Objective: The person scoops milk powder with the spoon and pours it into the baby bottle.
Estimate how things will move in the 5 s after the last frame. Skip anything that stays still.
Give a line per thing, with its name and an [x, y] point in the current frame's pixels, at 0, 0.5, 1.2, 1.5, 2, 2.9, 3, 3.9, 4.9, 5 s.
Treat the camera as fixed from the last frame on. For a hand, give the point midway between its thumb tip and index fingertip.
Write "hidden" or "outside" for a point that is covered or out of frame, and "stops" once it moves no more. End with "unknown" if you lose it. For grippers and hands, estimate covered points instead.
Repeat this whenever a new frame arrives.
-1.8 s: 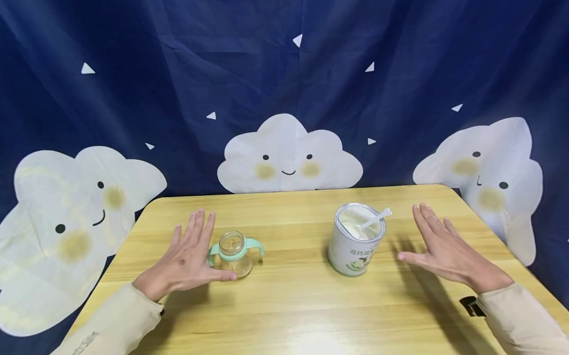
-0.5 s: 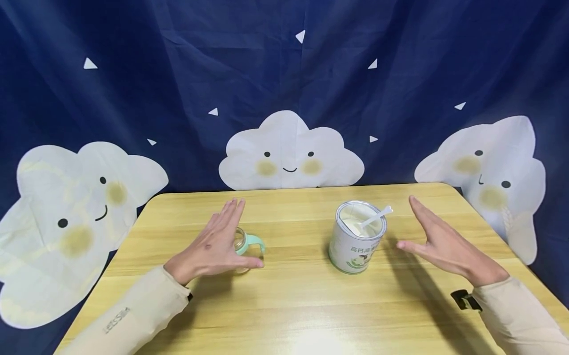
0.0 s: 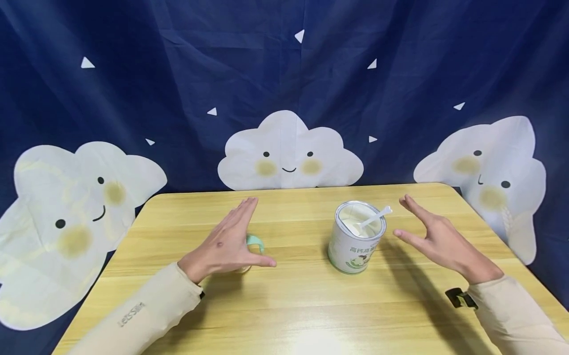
left hand: [264, 228] [279, 230] [303, 236] [313, 240] [326, 239] [342, 230] [344, 229] [356, 225] stops
right hand: [400, 213] [398, 211] [398, 207] [398, 206] [394, 205] [391, 209] [390, 210] [385, 210] [377, 222] [376, 225]

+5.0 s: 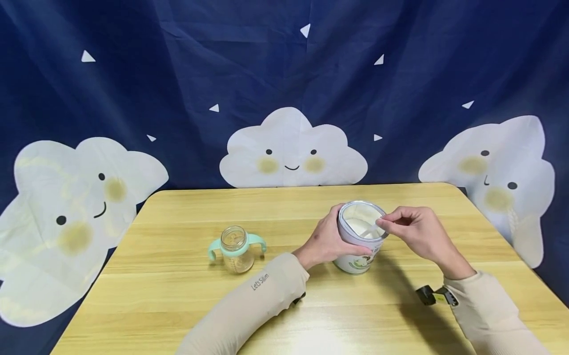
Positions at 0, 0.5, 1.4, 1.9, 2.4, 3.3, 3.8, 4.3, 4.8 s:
white plastic measuring spoon: [372, 228] [374, 225] [377, 221] [379, 218] [379, 217] [384, 211] [382, 206] [378, 203] [371, 201]
left hand: [360, 227] [360, 227] [359, 227] [359, 226] [360, 227] [357, 226] [348, 225] [335, 221] [325, 219]
right hand: [380, 226] [383, 219] [398, 207] [401, 206] [400, 205] [408, 199] [407, 194] [404, 191] [396, 187]

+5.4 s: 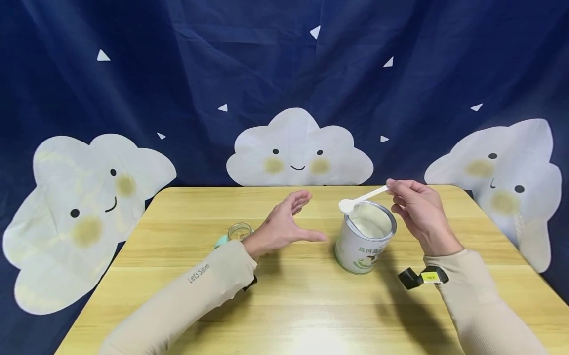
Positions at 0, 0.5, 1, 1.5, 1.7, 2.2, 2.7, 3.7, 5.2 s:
white plastic measuring spoon: [364, 197] [351, 195] [340, 194] [327, 196] [323, 196] [313, 198] [302, 200] [278, 206] [260, 214]
left hand: [317, 214] [307, 210] [289, 203] [270, 204] [264, 207] [254, 218] [249, 225] [247, 239] [246, 240]
right hand: [387, 184] [375, 182] [363, 181] [350, 183] [345, 183] [335, 184] [324, 185] [299, 192] [278, 201]

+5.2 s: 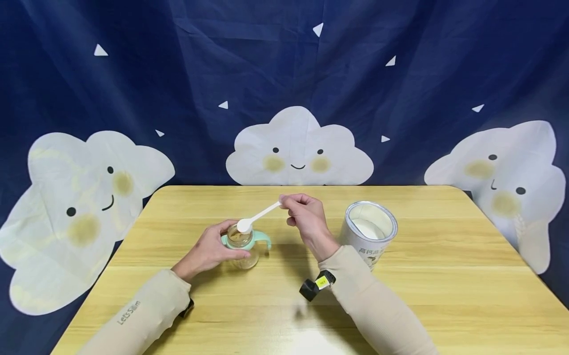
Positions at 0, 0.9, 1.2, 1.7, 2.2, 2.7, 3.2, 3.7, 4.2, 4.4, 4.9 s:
white plastic measuring spoon: [260, 214] [253, 222] [253, 224] [255, 225] stops
right hand: [279, 200] [272, 208] [271, 210] [272, 209] [272, 210] [271, 211] [271, 214] [274, 215] stops

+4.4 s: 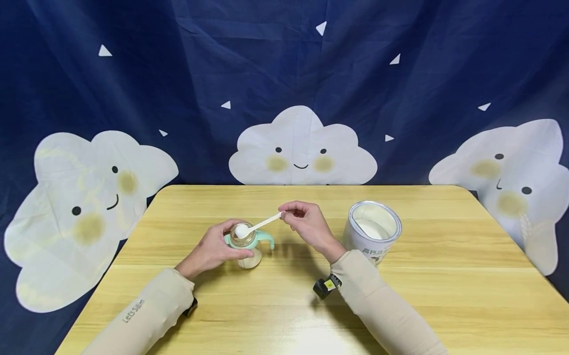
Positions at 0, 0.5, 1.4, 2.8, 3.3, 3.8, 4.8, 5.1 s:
white plastic measuring spoon: [260, 225] [261, 224] [271, 211] [297, 203] [311, 201] [328, 201] [358, 201] [368, 202]
left hand: [249, 240] [250, 242] [248, 236] [260, 225] [268, 221] [279, 221] [304, 225] [312, 227]
right hand: [279, 215] [281, 215] [293, 204] [319, 196] [333, 195] [351, 195] [385, 196] [394, 196]

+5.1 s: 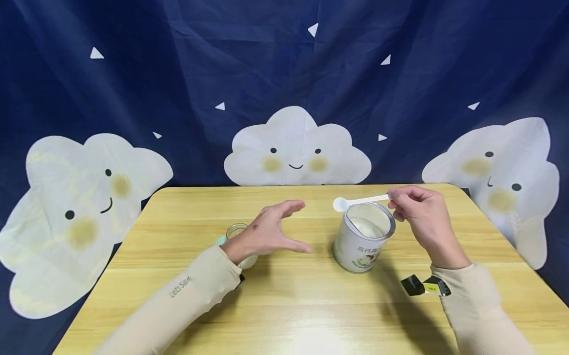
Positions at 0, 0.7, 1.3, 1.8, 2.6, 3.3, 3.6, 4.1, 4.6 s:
white plastic measuring spoon: [362, 200] [378, 203] [384, 209] [381, 213] [377, 215] [373, 220] [369, 216] [369, 221] [374, 225]
left hand: [307, 226] [321, 229] [340, 228] [348, 228] [361, 224] stops
right hand: [387, 194] [405, 199] [410, 205] [404, 208] [397, 209] [385, 213] [375, 209] [368, 215] [380, 221]

